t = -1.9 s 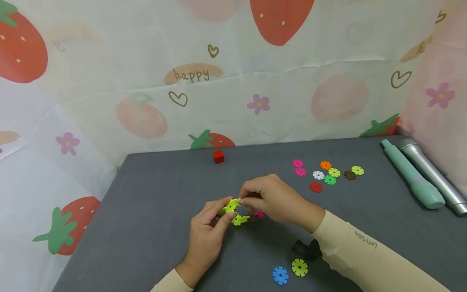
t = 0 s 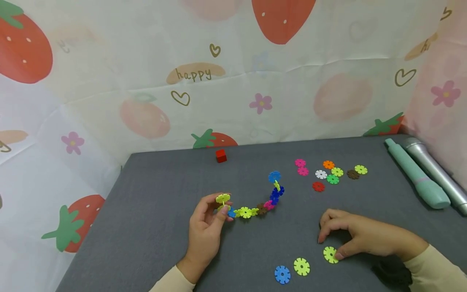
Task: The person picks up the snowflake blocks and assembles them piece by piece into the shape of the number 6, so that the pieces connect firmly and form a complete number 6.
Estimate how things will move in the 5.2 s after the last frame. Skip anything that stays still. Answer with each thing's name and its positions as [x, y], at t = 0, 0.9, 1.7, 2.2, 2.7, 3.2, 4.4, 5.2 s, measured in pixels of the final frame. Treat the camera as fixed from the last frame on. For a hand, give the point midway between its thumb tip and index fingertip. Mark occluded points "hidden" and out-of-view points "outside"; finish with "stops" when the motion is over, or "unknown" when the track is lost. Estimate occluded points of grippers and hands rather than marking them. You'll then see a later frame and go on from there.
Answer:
multicolored snowflake block assembly: [252, 212] [252, 212] [252, 213] [242, 214] [246, 215] [245, 216] [256, 211] [256, 212]
lime yellow snowflake block: [223, 198] [225, 202] [229, 204] [231, 205] [232, 206] [231, 206] [224, 203] [223, 207]
lime yellow snowflake block: [331, 255] [318, 234] [277, 218] [251, 209] [243, 200] [241, 202] [230, 196] [229, 201]
right hand: [319, 241] [311, 229] [278, 215] [253, 208] [245, 200] [243, 201] [278, 202] [294, 253]

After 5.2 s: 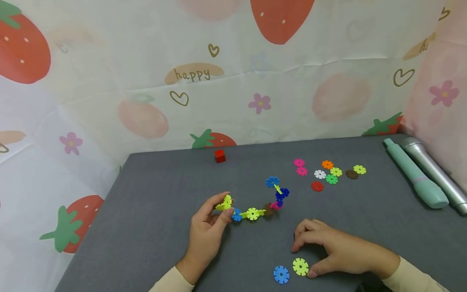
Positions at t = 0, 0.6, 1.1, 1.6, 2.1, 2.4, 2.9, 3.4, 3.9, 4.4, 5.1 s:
lime yellow snowflake block: [228, 201] [227, 202] [228, 201] [229, 203] [231, 205] [234, 208] [236, 210] [235, 209] [230, 207] [226, 203] [226, 203]
lime yellow snowflake block: [301, 267] [304, 266] [298, 243] [286, 227] [261, 218] [251, 207] [243, 206] [241, 205] [235, 200] [230, 197] [230, 198]
left hand: [228, 198] [230, 198] [230, 198] [231, 199] [232, 201] [235, 203] [236, 204] [237, 204] [233, 200] stops
right hand: [293, 253] [297, 254] [292, 237] [284, 224] [260, 217] [252, 209] [245, 206] [242, 205] [239, 202] [266, 217] [273, 246]

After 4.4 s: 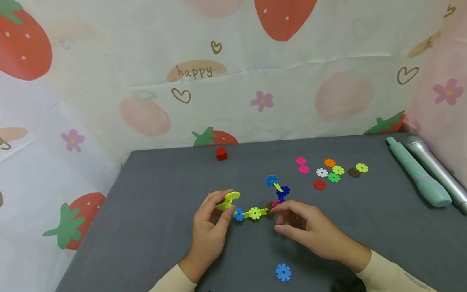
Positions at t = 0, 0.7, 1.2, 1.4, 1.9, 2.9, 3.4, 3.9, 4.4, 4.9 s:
lime yellow snowflake block: [228, 201] [228, 201] [228, 202] [229, 202] [231, 203] [236, 208] stops
lime yellow snowflake block: [233, 195] [233, 197] [233, 197] [233, 197] [236, 198] [242, 203] [241, 203] [236, 201] [235, 200] [239, 201]
light blue snowflake block: [283, 273] [283, 273] [283, 272] [284, 271] [279, 240] [256, 200] [252, 199] [247, 197] [247, 196] [250, 199]
left hand: [231, 196] [232, 197] [232, 198] [232, 198] [234, 199] [239, 203] [240, 202] [237, 200] stops
right hand: [268, 215] [275, 244] [277, 263] [279, 262] [276, 236] [257, 199] [252, 200] [254, 196] [272, 183] [265, 195]

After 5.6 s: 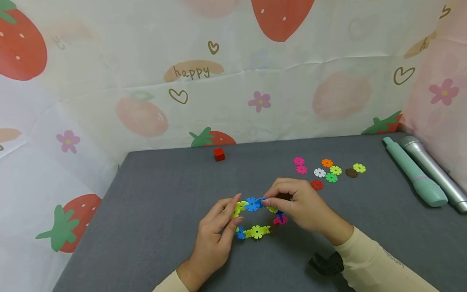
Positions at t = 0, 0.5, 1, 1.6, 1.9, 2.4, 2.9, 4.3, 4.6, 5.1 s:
multicolored snowflake block assembly: [257, 219] [247, 228] [251, 236] [252, 240] [249, 242] [249, 242] [248, 243] [253, 260] stops
lime yellow snowflake block: [242, 205] [238, 202] [242, 209] [248, 213] [248, 214] [249, 215] [247, 216] [253, 231] stops
light blue snowflake block: [252, 204] [249, 204] [252, 210] [257, 216] [257, 218] [257, 219] [255, 220] [261, 236] stops
red snowflake block: [317, 185] [317, 185] [317, 185] [317, 185] [317, 185] [317, 184] [316, 185] [267, 226] [265, 228] [264, 229]
left hand: [239, 202] [234, 198] [240, 208] [239, 213] [239, 213] [239, 213] [240, 217] [251, 226] [253, 228] [254, 229]
right hand: [259, 199] [267, 182] [290, 166] [327, 152] [327, 158] [307, 182] [308, 183] [265, 222] [263, 224] [261, 226]

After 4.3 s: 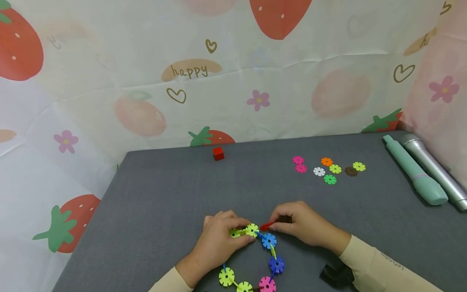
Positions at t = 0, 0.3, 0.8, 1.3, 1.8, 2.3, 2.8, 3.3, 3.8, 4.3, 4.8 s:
lime yellow snowflake block: [359, 166] [359, 166] [359, 166] [359, 166] [359, 166] [359, 166] [359, 166] [359, 166] [360, 170] [343, 170] [305, 186]
left hand: [250, 226] [252, 228] [253, 229] [239, 207] [245, 219] [245, 219] [245, 218] [245, 219] [245, 220] [249, 226] [247, 226]
right hand: [264, 221] [262, 224] [260, 225] [272, 196] [309, 166] [337, 154] [361, 148] [348, 163] [346, 166] [329, 167] [299, 187]

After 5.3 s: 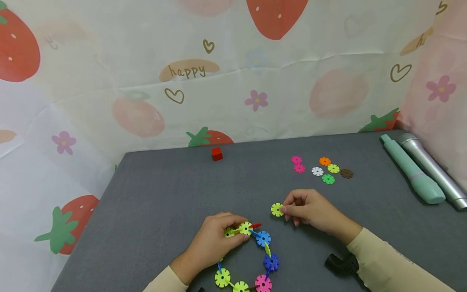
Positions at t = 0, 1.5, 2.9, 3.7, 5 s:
lime yellow snowflake block: [277, 209] [264, 219] stops
brown snowflake block: [347, 174] [347, 174] hidden [346, 173] [308, 184]
right hand: [276, 206] [269, 202] [340, 148] [335, 168] [303, 184]

